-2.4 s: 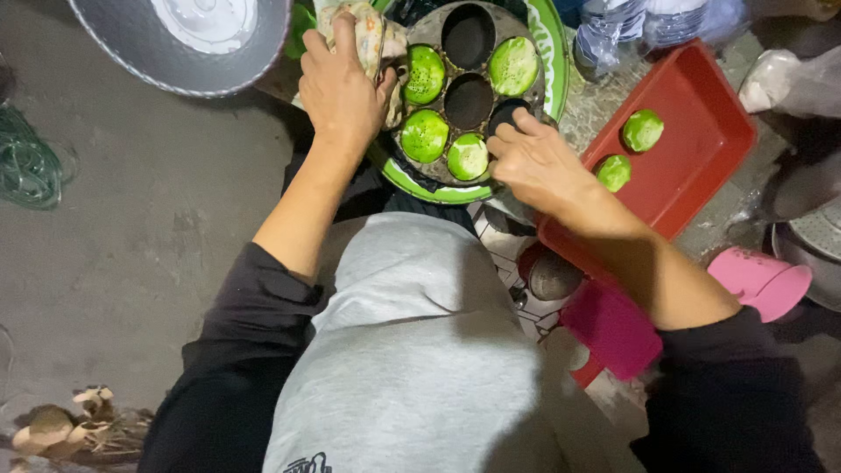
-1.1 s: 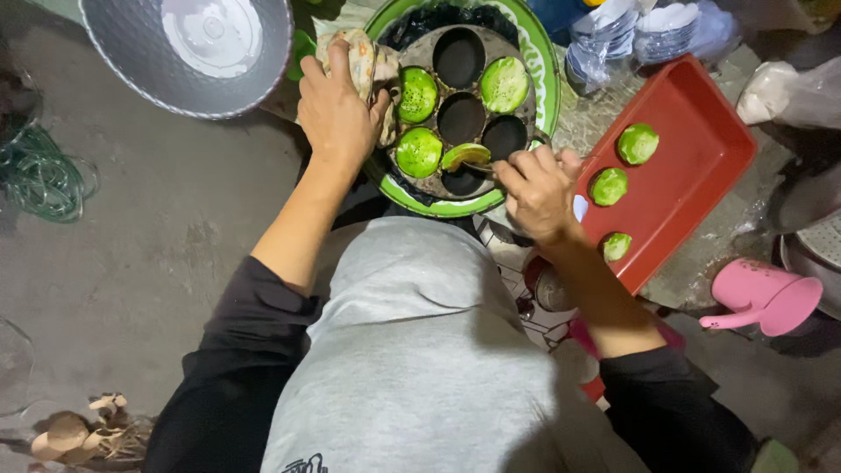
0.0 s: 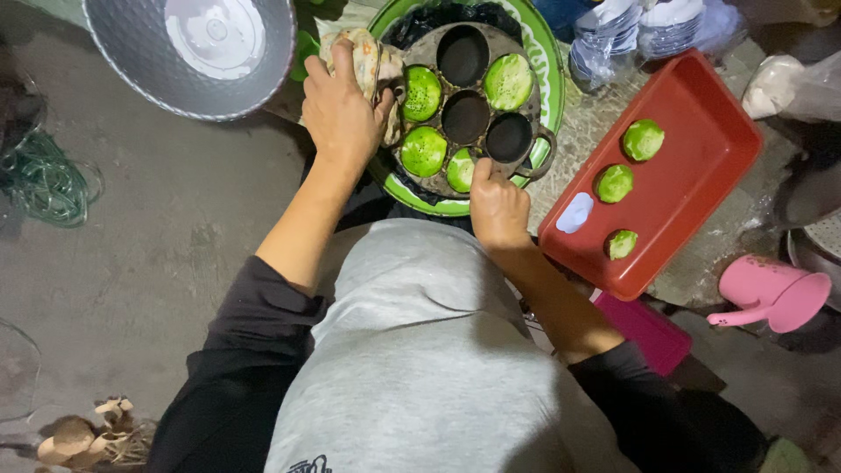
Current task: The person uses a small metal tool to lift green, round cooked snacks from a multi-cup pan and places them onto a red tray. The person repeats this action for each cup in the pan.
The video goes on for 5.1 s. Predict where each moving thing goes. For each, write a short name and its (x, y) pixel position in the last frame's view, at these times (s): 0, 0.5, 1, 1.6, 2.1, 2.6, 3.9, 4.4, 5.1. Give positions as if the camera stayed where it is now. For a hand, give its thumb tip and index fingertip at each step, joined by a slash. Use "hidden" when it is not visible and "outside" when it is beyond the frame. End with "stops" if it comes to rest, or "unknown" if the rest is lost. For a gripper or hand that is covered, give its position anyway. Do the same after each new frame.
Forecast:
right hand: (488, 178)/(489, 175) (487, 180)/(486, 177) (485, 177)/(486, 175) (486, 173)/(488, 167) (482, 171)/(489, 167) (486, 170)/(490, 164) (484, 168)/(483, 161) (490, 166)/(488, 152) (492, 167)/(496, 163)

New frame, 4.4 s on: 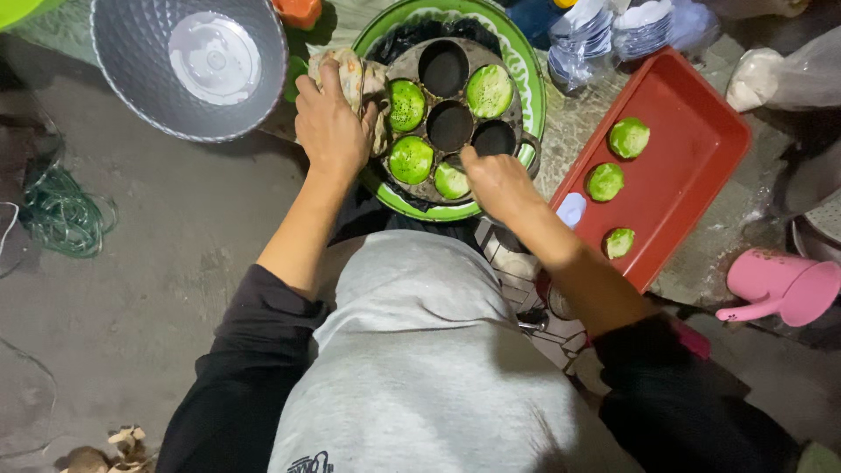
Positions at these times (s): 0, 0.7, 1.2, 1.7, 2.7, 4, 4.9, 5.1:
metal spoon: (456, 160) (460, 164) (486, 184) (480, 174) (476, 165) (463, 165) (473, 163) (566, 180)
round green snack: (452, 179) (454, 178) (456, 176) (455, 176) (456, 176) (453, 179) (461, 177) (537, 177)
right hand: (477, 171)/(473, 159) (478, 172)/(481, 169) (496, 194)/(492, 187) (486, 190)/(488, 191) (483, 184)/(485, 184) (474, 181)/(480, 186) (468, 185)/(486, 169) (541, 186)/(554, 178)

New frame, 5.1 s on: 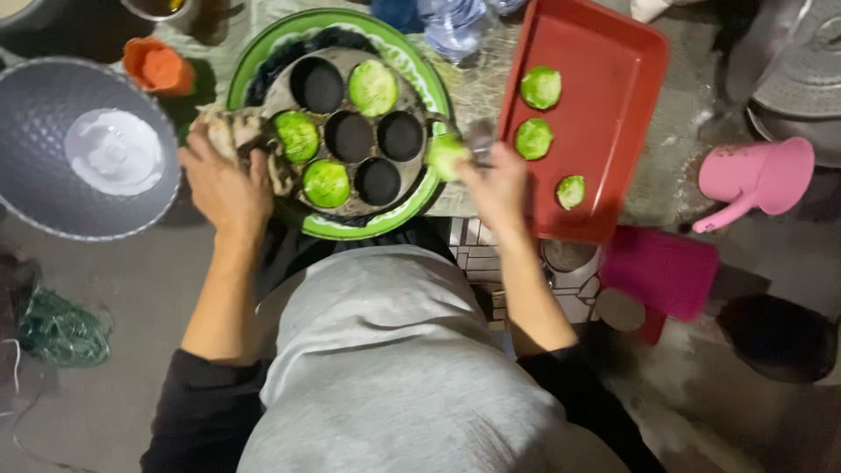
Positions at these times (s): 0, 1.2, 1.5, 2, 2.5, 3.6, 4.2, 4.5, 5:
metal spoon: (481, 148) (406, 73) (401, 61) (401, 66) (403, 79) (390, 64) (371, 69) (374, 69) (372, 85)
round green snack: (448, 156) (568, 117) stops
right hand: (458, 162)/(469, 150) (419, 91)/(418, 53) (411, 69)/(413, 61) (409, 81)/(417, 70) (405, 87)/(415, 74) (398, 74)/(401, 63) (391, 93)/(392, 86) (391, 78)/(392, 78) (404, 95)/(388, 87)

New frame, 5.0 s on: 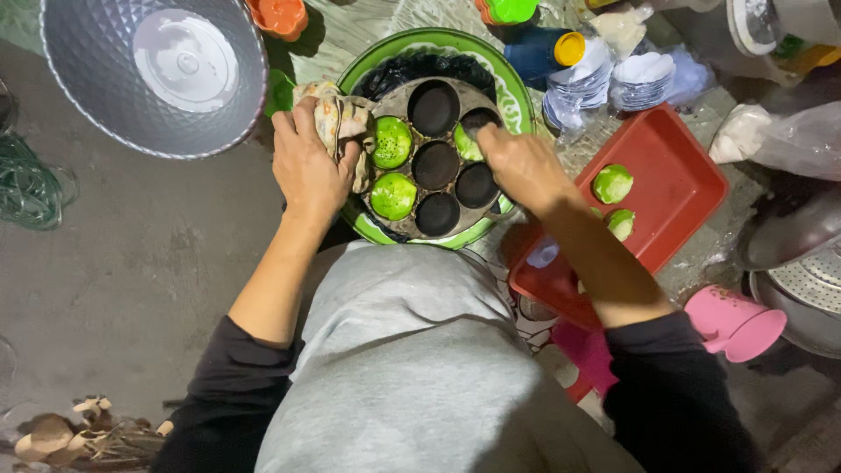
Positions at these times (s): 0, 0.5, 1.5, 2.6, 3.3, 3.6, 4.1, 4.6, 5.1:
metal spoon: (476, 125) (508, 136) (508, 134) hidden (533, 100) (531, 101) (479, 156) (473, 155) (471, 151)
right hand: (500, 148)/(491, 136) (503, 140)/(508, 124) (493, 151)/(484, 153) (504, 152)/(500, 154) (492, 157)/(490, 160) (497, 160)/(492, 167) (496, 164)/(486, 161) (492, 160)/(491, 164) (486, 155)/(490, 156)

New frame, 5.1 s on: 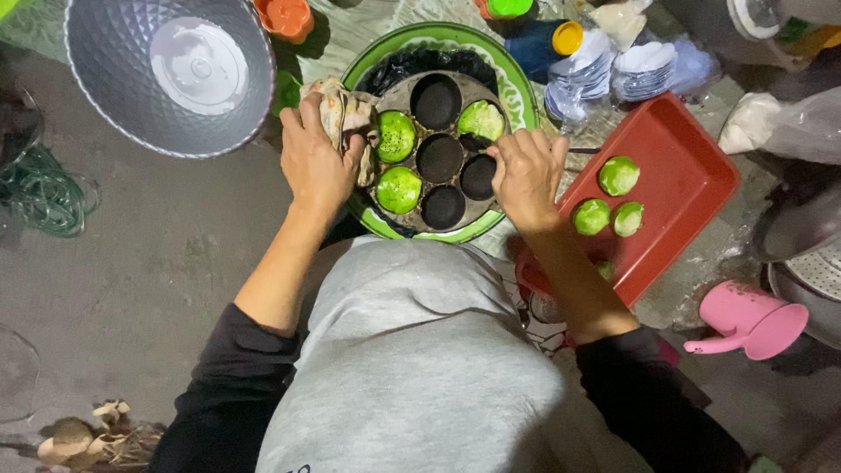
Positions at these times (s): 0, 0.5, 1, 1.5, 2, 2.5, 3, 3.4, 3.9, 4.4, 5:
metal spoon: (478, 145) (476, 143) (491, 144) (508, 144) (534, 156) (509, 127) (683, 210) (580, 181) (445, 182) (431, 156) (425, 180)
stained beige cloth: (344, 114) (344, 117) (345, 119) (345, 118) (349, 118) (353, 123) (355, 130) (346, 120) (316, 142) (323, 123) (329, 127)
round green snack: (481, 121) (484, 122) (489, 121) (500, 118) (485, 126) (582, 166) (647, 193) (647, 174) stops
left hand: (358, 140)/(319, 97) (357, 141)/(320, 98) (357, 142)/(320, 99) (358, 141)/(319, 98) (360, 142)/(322, 99) (359, 143)/(323, 96) (352, 146)/(328, 103) (342, 133)/(318, 90) (317, 146)/(282, 111) (335, 147)/(297, 95) (340, 150)/(303, 96)
right hand: (493, 147)/(498, 149) (484, 155)/(493, 155) (496, 157)/(504, 156) (516, 163)/(525, 162) (507, 167)/(541, 162) (498, 140)/(510, 127) (663, 213)/(674, 210) (592, 192)/(579, 201) (452, 188)/(461, 188) (438, 170)/(448, 164) (427, 198)/(434, 202)

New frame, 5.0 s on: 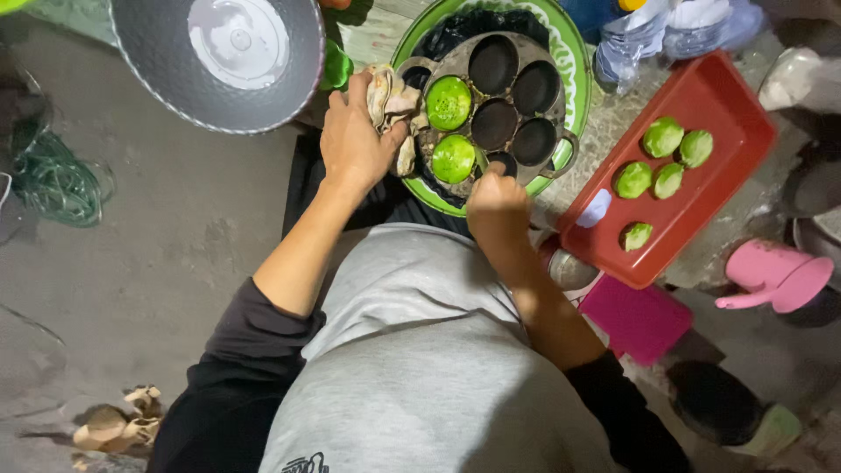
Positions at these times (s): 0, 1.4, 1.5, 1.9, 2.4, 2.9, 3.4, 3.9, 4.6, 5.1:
metal spoon: (482, 160) (477, 150) (475, 150) (470, 147) (457, 150) (447, 147) (435, 145) (427, 151) (422, 150) (464, 149)
stained beige cloth: (393, 105) (408, 111) (409, 109) (407, 111) (398, 112) (388, 110) (382, 105) (376, 105) stops
round green snack: (452, 159) (458, 160) (459, 160) (454, 162) (446, 165) (435, 163) (426, 166) stops
left hand: (402, 129)/(368, 74) (412, 128)/(386, 78) (413, 128)/(386, 78) (411, 131)/(386, 85) (403, 129)/(376, 84) (393, 128)/(363, 80) (387, 120)/(359, 77) (384, 120)/(354, 78) stops
right hand: (484, 178)/(490, 182) (485, 173)/(494, 164) (480, 174)/(489, 164) (480, 172)/(490, 156) (473, 176)/(480, 154) (466, 166)/(469, 143) (459, 167)/(459, 144) (451, 168)/(445, 143) (453, 163)/(443, 140) (465, 166)/(471, 121)

